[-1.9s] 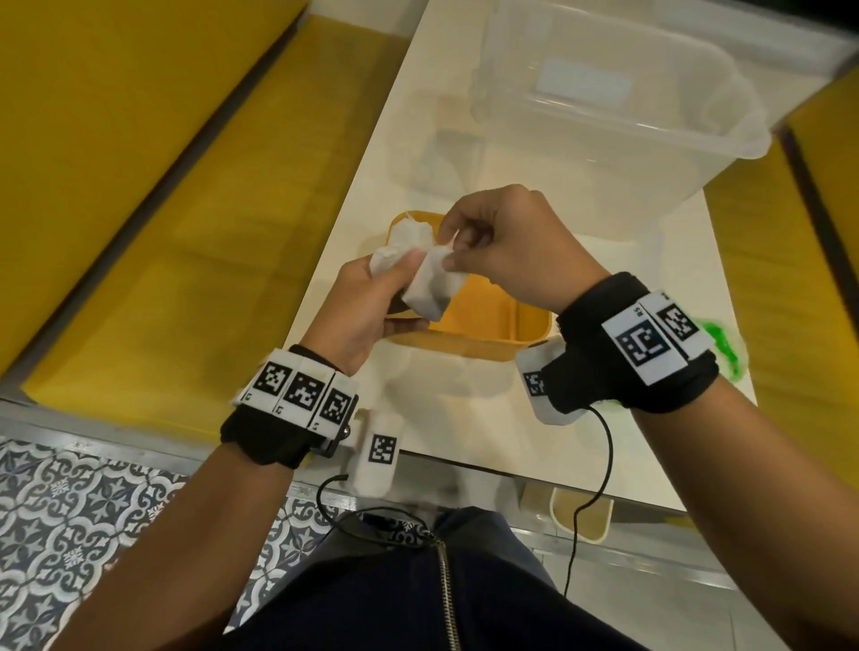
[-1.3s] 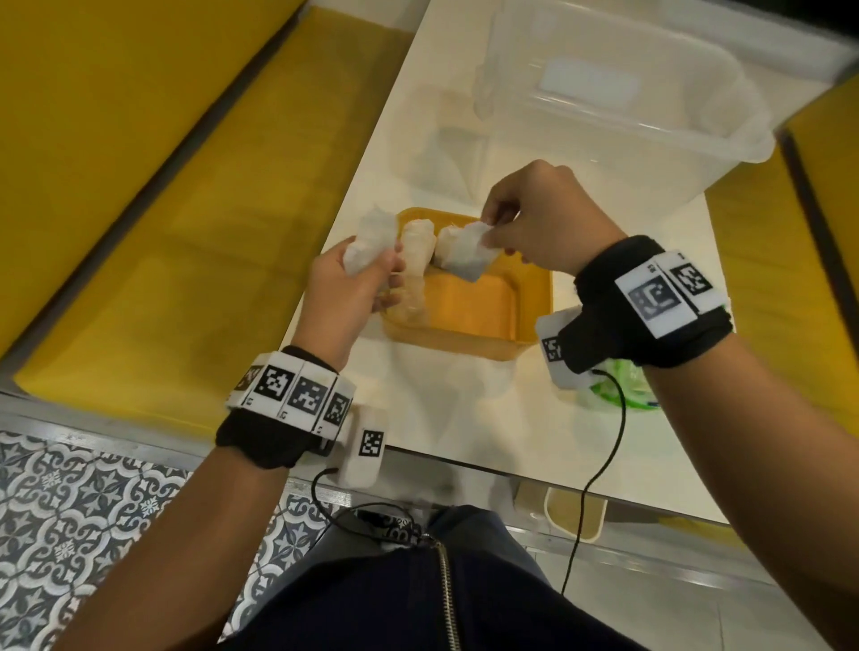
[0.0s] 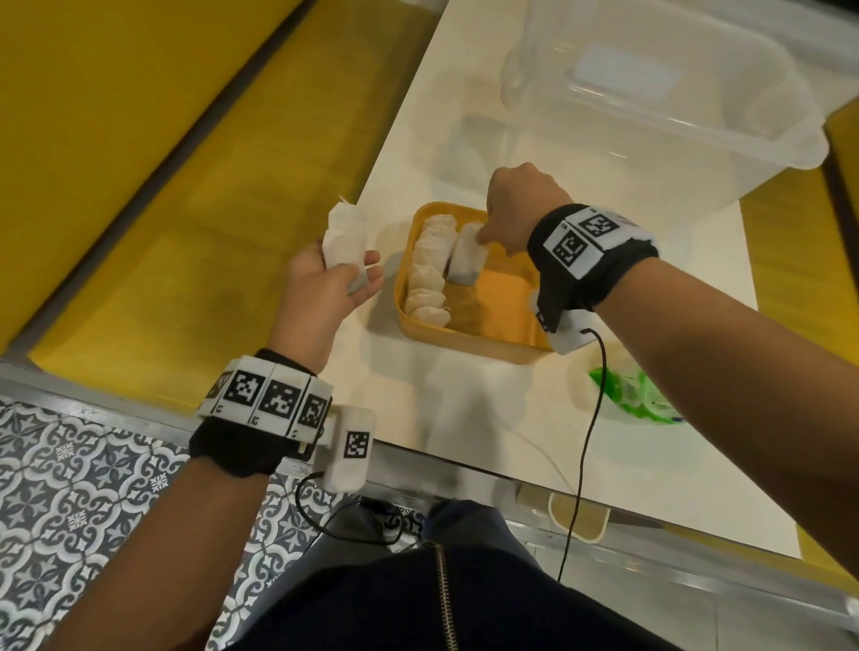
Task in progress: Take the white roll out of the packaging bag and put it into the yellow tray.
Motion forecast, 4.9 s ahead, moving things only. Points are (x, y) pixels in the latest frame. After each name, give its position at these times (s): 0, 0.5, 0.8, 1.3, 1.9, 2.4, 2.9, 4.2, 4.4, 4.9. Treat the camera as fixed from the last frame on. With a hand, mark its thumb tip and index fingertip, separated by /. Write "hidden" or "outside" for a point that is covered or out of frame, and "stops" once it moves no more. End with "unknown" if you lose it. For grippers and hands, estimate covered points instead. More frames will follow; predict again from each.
green and clear packaging bag: (638, 396) (638, 396) (638, 396) (638, 396) (638, 396) (638, 396) (638, 396) (689, 386) (690, 387) (716, 404)
small bunch of white rolls: (345, 243) (414, 249) (401, 257) (435, 248) (470, 261) (461, 273) stops
large bunch of white rolls: hidden hidden hidden hidden hidden hidden hidden (659, 382) (659, 386) (692, 385)
left hand: (355, 261)/(359, 233) (426, 258)/(440, 236) (406, 248)/(424, 235) (450, 272)/(464, 252) (415, 261)/(392, 212) (419, 283)/(400, 238) (416, 281)/(401, 239) (655, 400)/(664, 340) (636, 397)/(660, 340) (649, 409)/(658, 357)
right hand: (485, 230)/(498, 218) (434, 208)/(430, 204) (481, 171)/(477, 166) (444, 222)/(449, 222) (477, 252)/(484, 242) (481, 269)/(476, 257) (516, 235)/(518, 234) (677, 399)/(663, 367) (699, 399)/(675, 387) (714, 382)/(716, 384)

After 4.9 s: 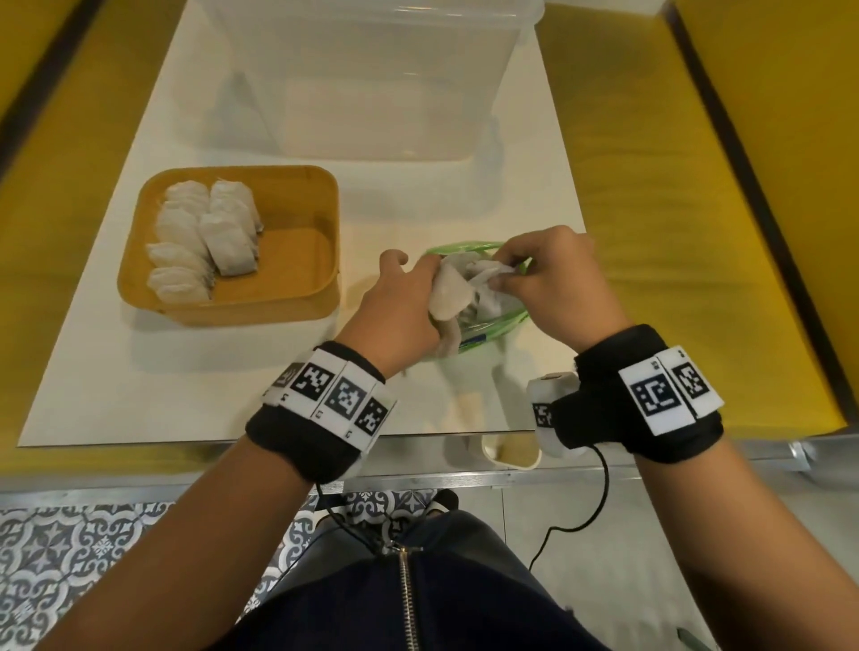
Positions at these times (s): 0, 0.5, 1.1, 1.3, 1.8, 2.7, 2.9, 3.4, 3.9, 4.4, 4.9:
large bunch of white rolls: (470, 287) (479, 287) (516, 248) (519, 234) (457, 236) (190, 196) (140, 201) (129, 214) (139, 220) (152, 226) (176, 246)
white roll: hidden hidden hidden hidden hidden (237, 237) (255, 238) (222, 241) (209, 227) (230, 259) (225, 239)
left hand: (440, 325)/(444, 269) (456, 310)/(462, 252) (456, 295)/(457, 242) (455, 237)/(452, 213) (486, 246)/(493, 206) (213, 192)/(220, 180) (153, 195)/(176, 182) (147, 215)/(163, 200) (154, 210)/(169, 205) (179, 231)/(178, 213) (192, 235)/(204, 212)
right hand: (490, 278)/(489, 280) (504, 276)/(509, 285) (538, 230)/(534, 232) (530, 226)/(524, 219) (465, 210)/(470, 194) (251, 250)/(266, 258) (268, 261)/(235, 220) (200, 211)/(212, 221) (203, 208)/(220, 226) (233, 229)/(228, 234) (220, 206)/(194, 193)

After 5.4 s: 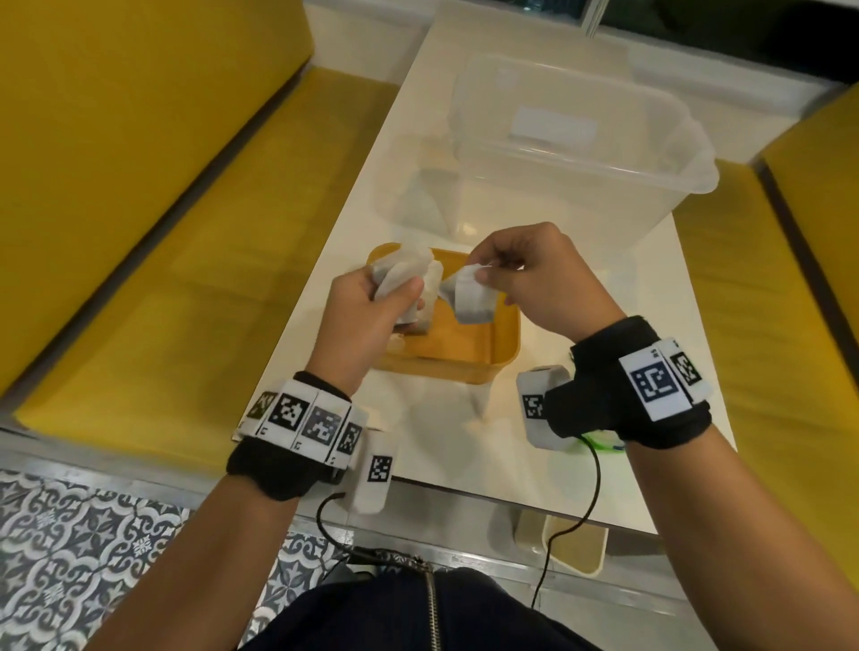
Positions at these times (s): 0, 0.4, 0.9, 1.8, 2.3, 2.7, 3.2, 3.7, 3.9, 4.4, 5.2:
large bunch of white rolls: (405, 279) (426, 290) (413, 282) (401, 287) (279, 293) (279, 297) (298, 306) (380, 301) (402, 316) (414, 309) (357, 289)
white roll: (470, 294) (461, 279) (456, 279) (446, 297) (421, 322) (424, 330) (415, 325) hidden hidden hidden (417, 308)
white roll: hidden hidden hidden hidden hidden hidden hidden hidden (406, 297) (477, 291) (453, 298)
left hand: (416, 275)/(420, 270) (449, 295)/(447, 294) (452, 293)/(436, 276) (436, 306)/(421, 295) (320, 303)/(308, 295) (319, 305)/(308, 297) (327, 300)/(326, 298) (392, 309)/(405, 294) (414, 309)/(429, 294) (418, 300)/(434, 297) (378, 285)/(383, 280)
right hand: (481, 270)/(467, 270) (470, 258)/(454, 255) (465, 262)/(459, 253) (443, 276)/(438, 269) (417, 307)/(417, 306) (433, 330)/(427, 307) (416, 317)/(432, 310) (393, 280)/(389, 262) (412, 302)/(411, 292) (485, 270)/(480, 273) (455, 276)/(448, 266)

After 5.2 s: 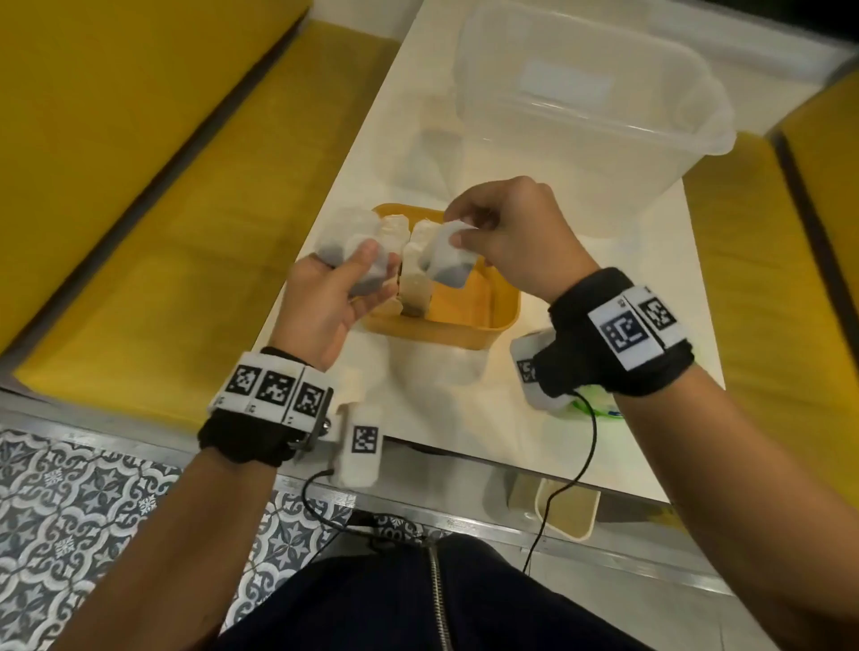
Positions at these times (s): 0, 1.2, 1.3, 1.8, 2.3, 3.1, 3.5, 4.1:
large bunch of white rolls: (353, 246) (317, 268) (314, 268) (323, 261) (364, 255) (340, 275) (317, 287) (321, 291)
white roll: (451, 254) (414, 302) (414, 297) (412, 296) (413, 285) stops
white roll: hidden hidden hidden hidden hidden (465, 273) (435, 305) (425, 310)
left hand: (374, 243)/(379, 238) (334, 256)/(335, 254) (330, 257)/(333, 253) (337, 251)/(345, 245) (377, 254)/(383, 249) (341, 248)/(352, 250) (316, 261)/(326, 261) (321, 266)/(329, 268)
right hand: (454, 234)/(448, 224) (421, 300)/(413, 284) (427, 292)/(425, 285) (415, 294)/(419, 285) (431, 186)/(431, 182) (463, 263)/(454, 256) (433, 305)/(424, 302) (431, 303)/(430, 302)

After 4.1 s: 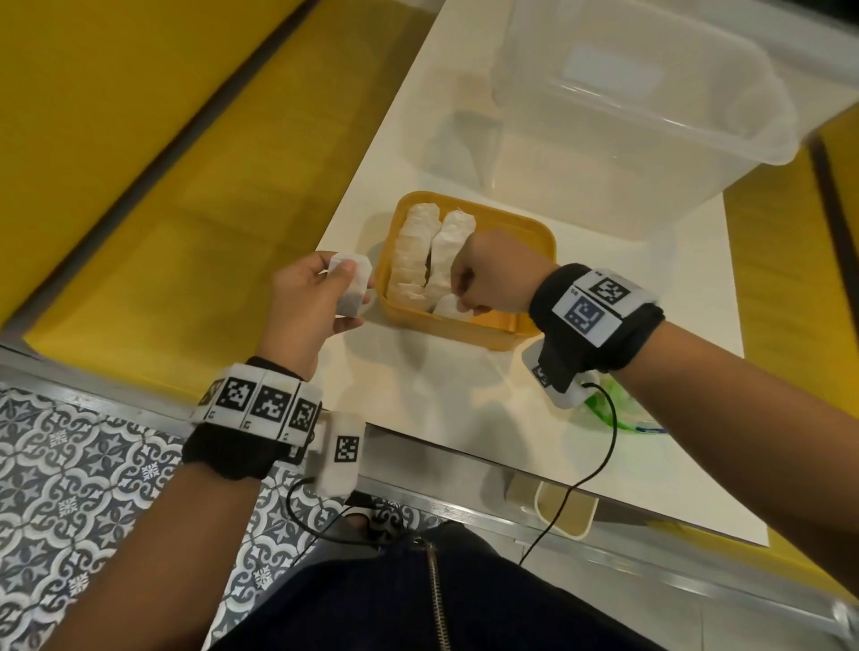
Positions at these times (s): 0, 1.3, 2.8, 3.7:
right hand: (460, 301)/(458, 300) (451, 280)/(456, 285) (442, 290)/(448, 288) (440, 292)/(446, 282)

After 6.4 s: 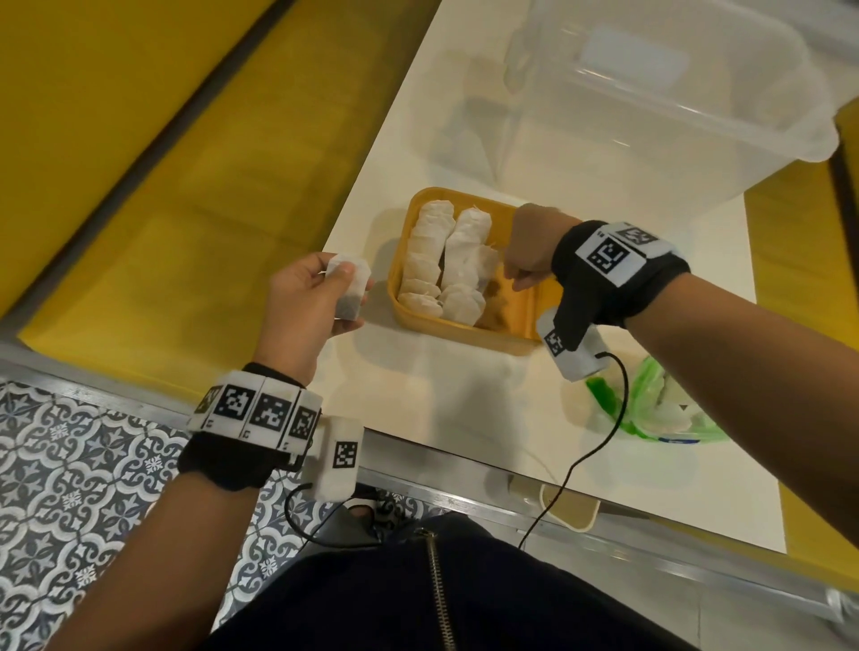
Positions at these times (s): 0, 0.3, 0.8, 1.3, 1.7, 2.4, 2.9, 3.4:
right hand: (503, 273)/(511, 284) (484, 275)/(494, 272) (479, 246)/(498, 260) (481, 286)/(484, 293) (464, 285)/(482, 286) (452, 302)/(457, 266) (458, 284)/(464, 265) (477, 238)/(488, 251)

